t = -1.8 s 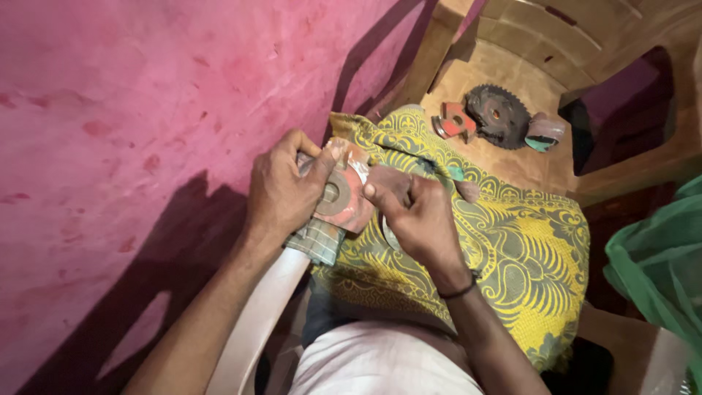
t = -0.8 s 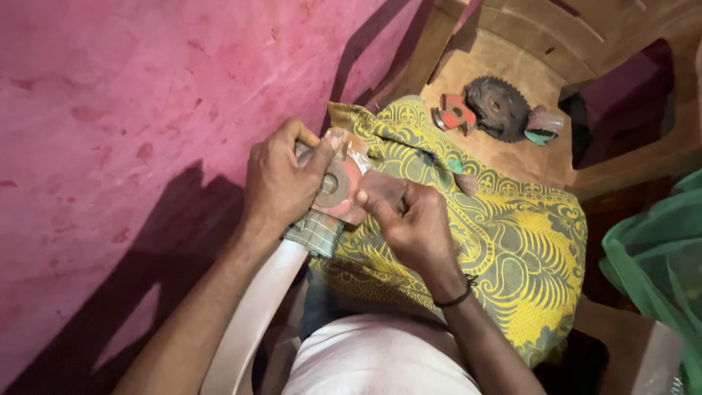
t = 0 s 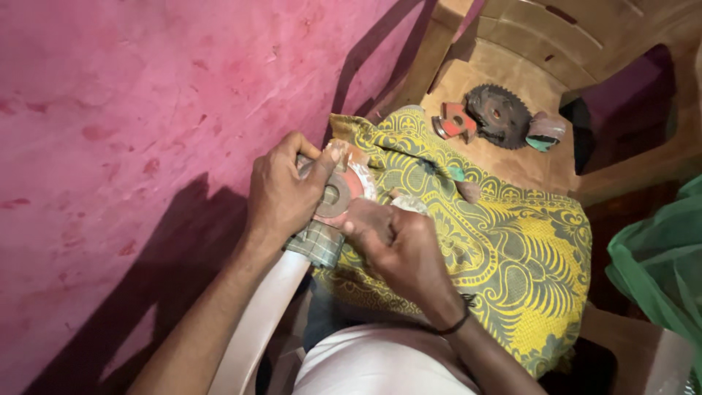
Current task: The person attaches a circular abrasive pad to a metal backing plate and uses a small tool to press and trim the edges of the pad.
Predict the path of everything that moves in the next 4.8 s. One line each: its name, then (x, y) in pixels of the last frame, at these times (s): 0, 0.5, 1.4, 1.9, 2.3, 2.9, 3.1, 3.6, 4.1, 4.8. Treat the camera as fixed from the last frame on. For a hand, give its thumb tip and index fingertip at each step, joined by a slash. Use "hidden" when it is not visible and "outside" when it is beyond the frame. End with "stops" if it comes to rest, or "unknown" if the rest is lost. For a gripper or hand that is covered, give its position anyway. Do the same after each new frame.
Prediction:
small brown abrasive piece: (367, 216) (382, 193) (381, 194) (372, 214) (380, 198) (379, 174) (385, 187) (387, 180) (386, 184) (381, 160)
right hand: (352, 219)/(360, 216) (362, 213)/(368, 228) (362, 214)/(367, 221) (357, 218)/(359, 223) (364, 208)/(370, 211) (365, 183)/(376, 194) (368, 194)/(375, 199) (367, 183)/(371, 177) (369, 194)/(379, 194) (364, 168)/(370, 164)

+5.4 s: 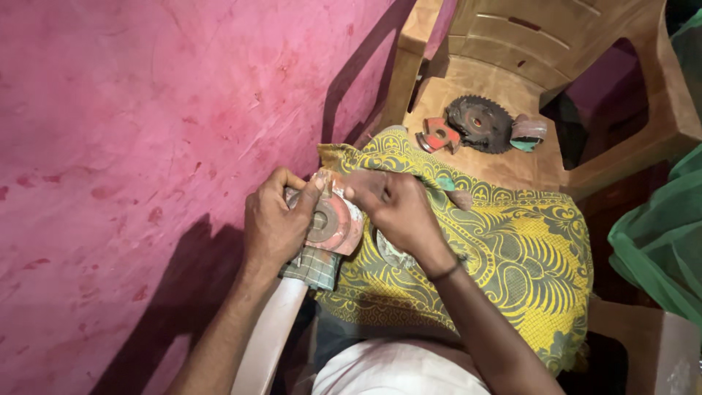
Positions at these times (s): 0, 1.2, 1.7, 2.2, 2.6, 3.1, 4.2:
small brown abrasive piece: (364, 183) (370, 189) (364, 180) (359, 179) (406, 190) (367, 191) (366, 199)
left hand: (322, 178)/(302, 193) (322, 178)/(303, 195) (322, 177)/(303, 194) (321, 178)/(303, 191) (323, 179)/(304, 193) (328, 184)/(306, 192) (339, 191)/(308, 185)
right hand: (347, 188)/(348, 179) (355, 197)/(356, 193) (348, 192)/(347, 183) (346, 191)/(353, 188) (406, 184)/(395, 193) (364, 201)/(362, 183) (366, 213)/(361, 191)

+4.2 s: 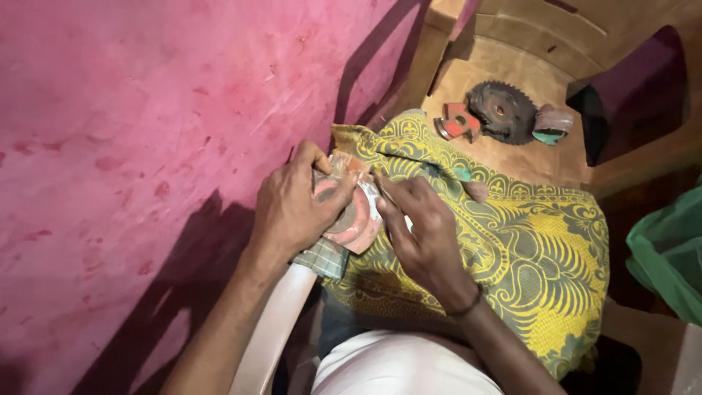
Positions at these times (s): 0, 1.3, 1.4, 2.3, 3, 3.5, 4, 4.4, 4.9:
small brown abrasive piece: (382, 188) (387, 198) (380, 187) (380, 183) (378, 185) (388, 201) (376, 180) (385, 200) (375, 184)

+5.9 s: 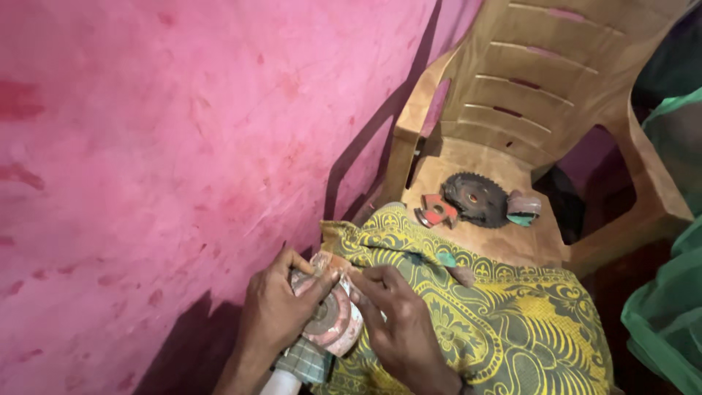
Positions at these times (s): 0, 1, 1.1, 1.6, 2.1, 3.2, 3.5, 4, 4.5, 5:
small brown abrasive piece: (355, 283) (358, 292) (356, 290) (349, 289) (352, 283) (358, 302) (387, 290) (431, 270) (366, 302) (355, 295)
right hand: (365, 308)/(359, 284) (359, 303)/(353, 282) (358, 306)/(351, 283) (356, 302)/(352, 280) (360, 308)/(353, 285) (357, 310)/(346, 281) (386, 297)/(375, 279) (438, 275)/(430, 260) (362, 311)/(358, 284) (360, 315)/(357, 289)

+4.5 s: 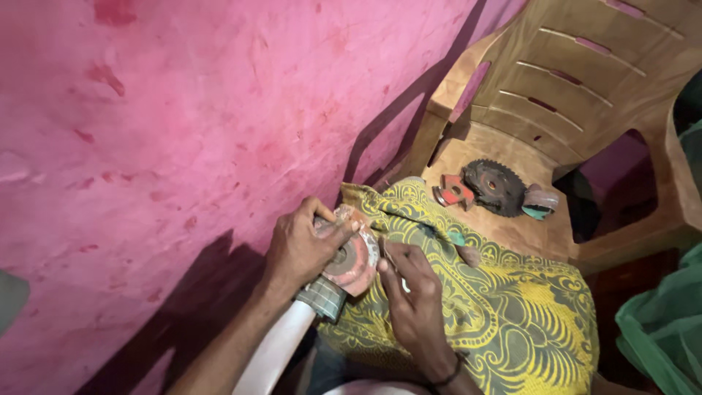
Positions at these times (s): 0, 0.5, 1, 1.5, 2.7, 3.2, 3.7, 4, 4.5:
small brown abrasive piece: (385, 251) (377, 243) (386, 250) (387, 246) (378, 233) (385, 250) (373, 232) (377, 231) (388, 245)
left hand: (350, 226)/(327, 224) (354, 226)/(326, 221) (359, 214)/(330, 212) (355, 218)/(328, 220) stops

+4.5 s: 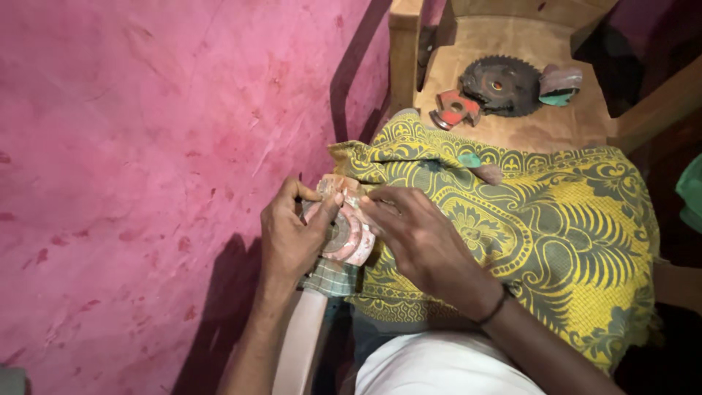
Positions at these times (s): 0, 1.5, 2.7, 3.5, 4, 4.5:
small brown abrasive piece: (370, 212) (363, 208) (351, 202) (362, 209) (352, 203) (352, 202)

